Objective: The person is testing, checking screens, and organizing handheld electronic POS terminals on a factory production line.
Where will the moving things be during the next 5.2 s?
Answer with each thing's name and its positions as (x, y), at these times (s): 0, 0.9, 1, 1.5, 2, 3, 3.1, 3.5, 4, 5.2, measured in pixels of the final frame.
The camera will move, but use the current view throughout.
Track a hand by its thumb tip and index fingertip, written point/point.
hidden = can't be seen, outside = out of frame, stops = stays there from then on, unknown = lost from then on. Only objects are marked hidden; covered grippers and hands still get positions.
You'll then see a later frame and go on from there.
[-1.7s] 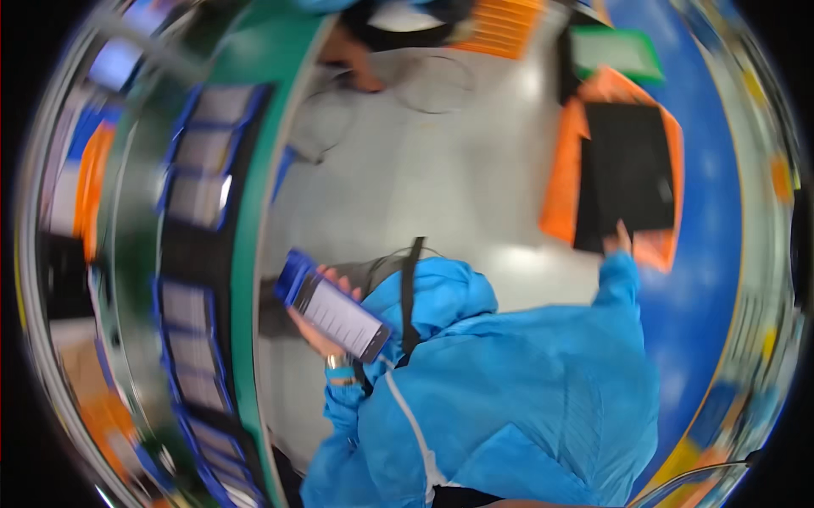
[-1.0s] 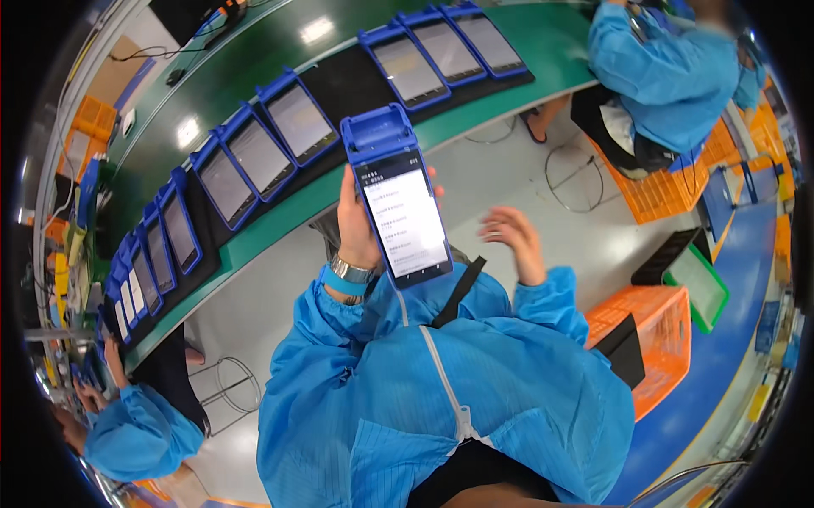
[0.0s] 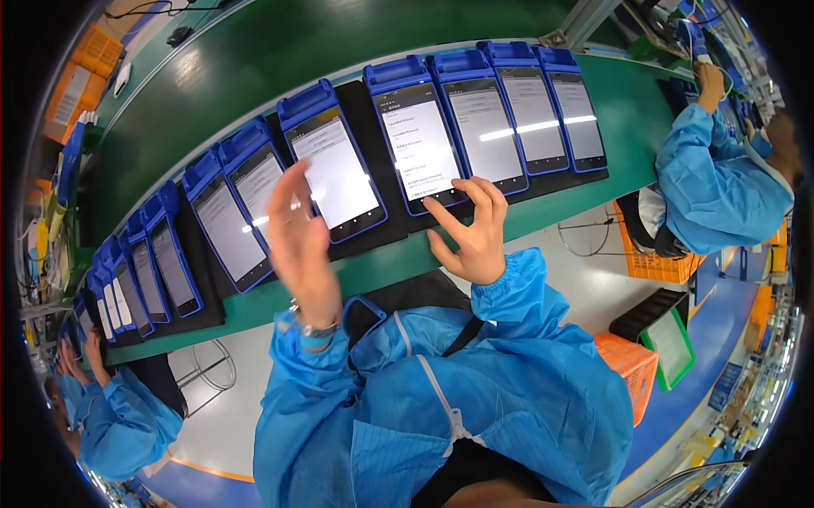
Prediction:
black mat with blue terminals: (490, 133) (490, 133) (490, 133) (490, 133) (483, 135) (548, 129) (553, 116) stops
black mat with blue terminals: (286, 190) (286, 190) (286, 190) (286, 190) (286, 190) (286, 190) (286, 190) (286, 190) (293, 194) (321, 183)
left hand: (317, 221)/(294, 167) (233, 288)/(216, 268) (236, 285)/(220, 264) (254, 301)/(224, 271) (272, 309)/(230, 293) (259, 296)/(228, 274) (250, 295)/(220, 276) (228, 304)/(215, 278) (223, 290)/(220, 267) (208, 255)/(205, 249)
right hand: (440, 232)/(434, 206) (438, 165)/(434, 130) (450, 166)/(448, 133) (584, 170)/(598, 152) (610, 148)/(599, 141) (643, 176)/(652, 171) (656, 178)/(662, 172) (396, 154)/(399, 143) (381, 169)/(399, 141) (425, 218)/(410, 212)

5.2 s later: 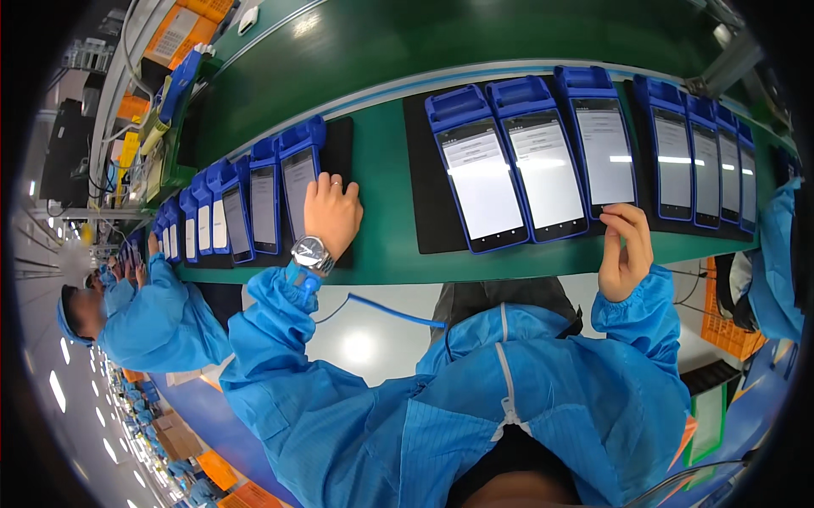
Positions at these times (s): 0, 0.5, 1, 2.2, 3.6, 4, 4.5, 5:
black mat with blue terminals: (282, 197) (281, 196) (324, 200) stops
left hand: (350, 202)/(349, 196) (347, 170)/(347, 167) (358, 160)/(361, 145) (239, 221)/(214, 220) (244, 213)/(239, 215) (251, 213)/(238, 210) (252, 210)/(225, 204) (251, 212)/(224, 204)
right hand: (612, 228)/(606, 219) (626, 232)/(621, 226) (624, 235)/(617, 231) (631, 240)/(625, 232) (624, 241)/(617, 232) (626, 237)/(620, 228) (627, 235)/(622, 224) (623, 242)/(618, 230)

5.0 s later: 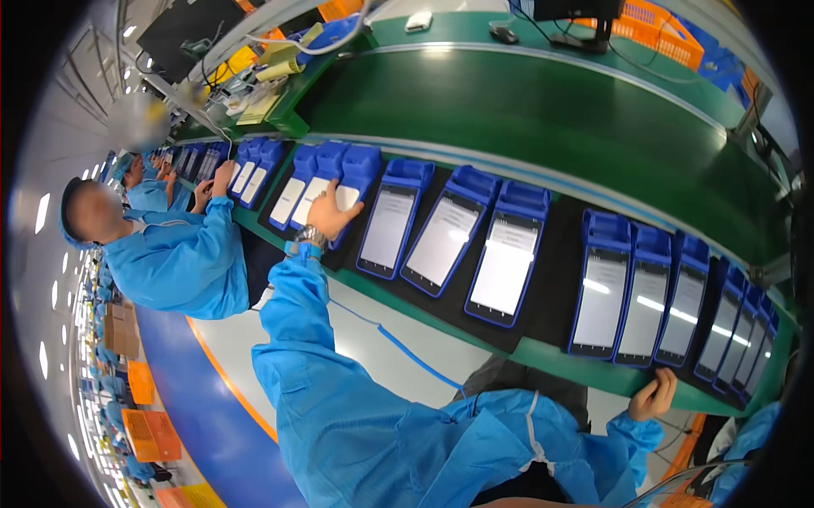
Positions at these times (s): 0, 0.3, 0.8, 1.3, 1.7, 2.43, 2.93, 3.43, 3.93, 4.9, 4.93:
left hand: (361, 205)/(335, 180) (322, 183)/(336, 189) (323, 177)/(330, 176) (327, 176)/(338, 180) (334, 191)/(336, 184) (313, 202)/(303, 183) (289, 201)/(291, 197) (311, 201)/(302, 194) (339, 213)/(343, 194) (277, 206)/(281, 198) (268, 201)/(279, 199)

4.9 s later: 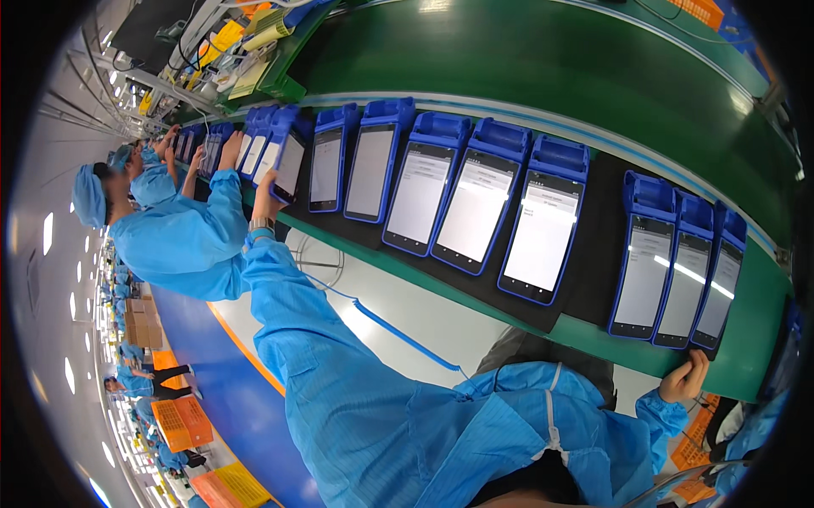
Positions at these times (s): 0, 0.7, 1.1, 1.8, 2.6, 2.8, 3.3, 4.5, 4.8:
blue POS terminal: (289, 157) (305, 163) stops
left hand: (274, 173)/(287, 169) (293, 177)/(292, 167) (292, 198)/(289, 175) (281, 180)/(289, 171) (315, 190)/(308, 168) (315, 200)/(303, 179) (316, 192)/(310, 173) unknown

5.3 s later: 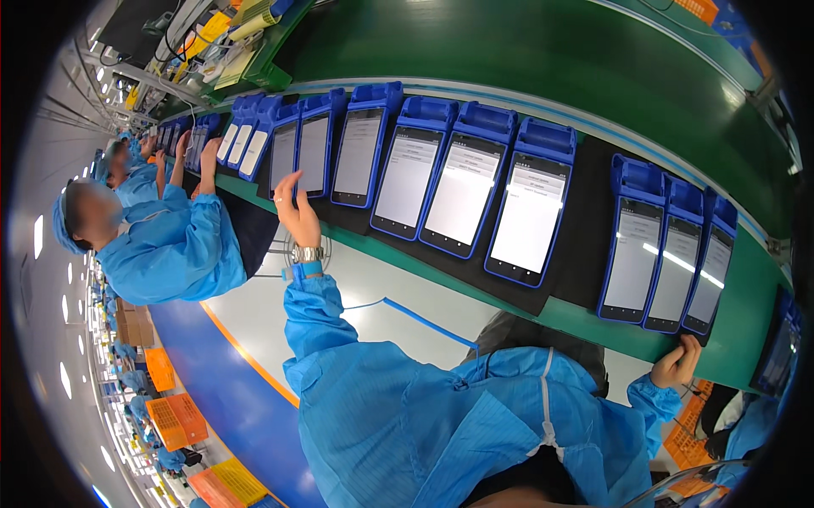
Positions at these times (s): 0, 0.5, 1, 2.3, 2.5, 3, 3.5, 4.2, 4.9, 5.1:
black mat with blue terminals: (659, 254) (659, 254) (659, 254) (714, 266) (711, 271) (735, 296) stops
black mat with blue terminals: (468, 190) (468, 190) (468, 190) (468, 190) (468, 190) (468, 190) (468, 179) (625, 227) (639, 241) (639, 241)
black mat: (328, 190) (328, 190) (328, 190) (328, 190) (328, 190) (328, 190) (328, 190) (328, 190) (357, 156) (369, 157)
left hand: (302, 192)/(301, 174) (375, 266)/(382, 269) (410, 287)/(417, 290) (671, 327)/(686, 299) (662, 338)/(681, 317) (528, 310)/(545, 307) (411, 248)/(392, 225) (429, 241)/(418, 219) (401, 134)/(399, 121) (384, 129)/(374, 126)
right hand: (687, 346)/(686, 337) (687, 345)/(686, 335) (687, 336)/(686, 330) (752, 339)/(747, 338) (756, 356)/(759, 352) (599, 254)/(592, 236) (543, 209)/(557, 226) (702, 279)/(701, 265) (692, 345)/(694, 337) (687, 356)/(689, 349)

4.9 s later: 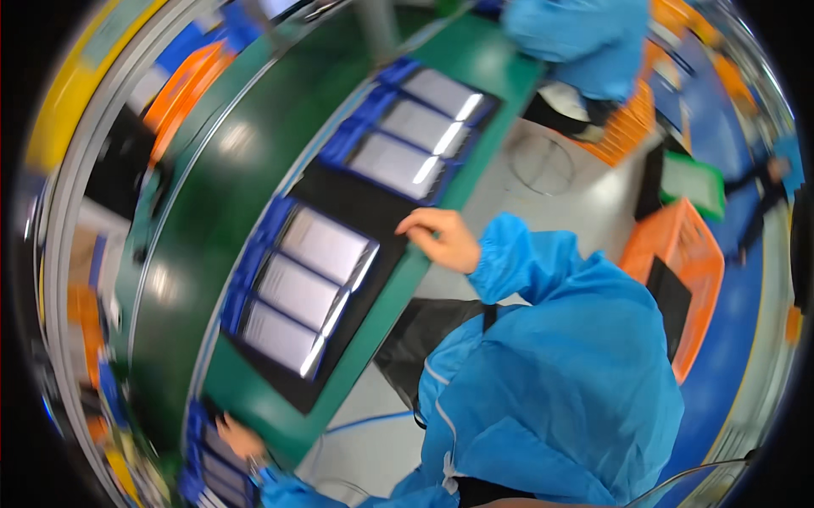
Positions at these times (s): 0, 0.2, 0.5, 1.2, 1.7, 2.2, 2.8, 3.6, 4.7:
black mat: (235, 457) (236, 452) (238, 442) (243, 417) (244, 423) stops
left hand: (229, 422)/(221, 417) (227, 427)/(224, 432) (217, 411)/(210, 413) (252, 402)/(231, 373) (246, 387)/(234, 371) (233, 459)/(226, 451) (232, 489)/(228, 476) (212, 460)/(210, 450) (237, 490)/(230, 494)
right hand: (409, 234)/(400, 233) (422, 239)/(413, 237) (463, 214)/(455, 211) (482, 189)/(475, 186) (499, 170)/(493, 167) (506, 151)/(500, 147) (464, 157)/(476, 136) unknown

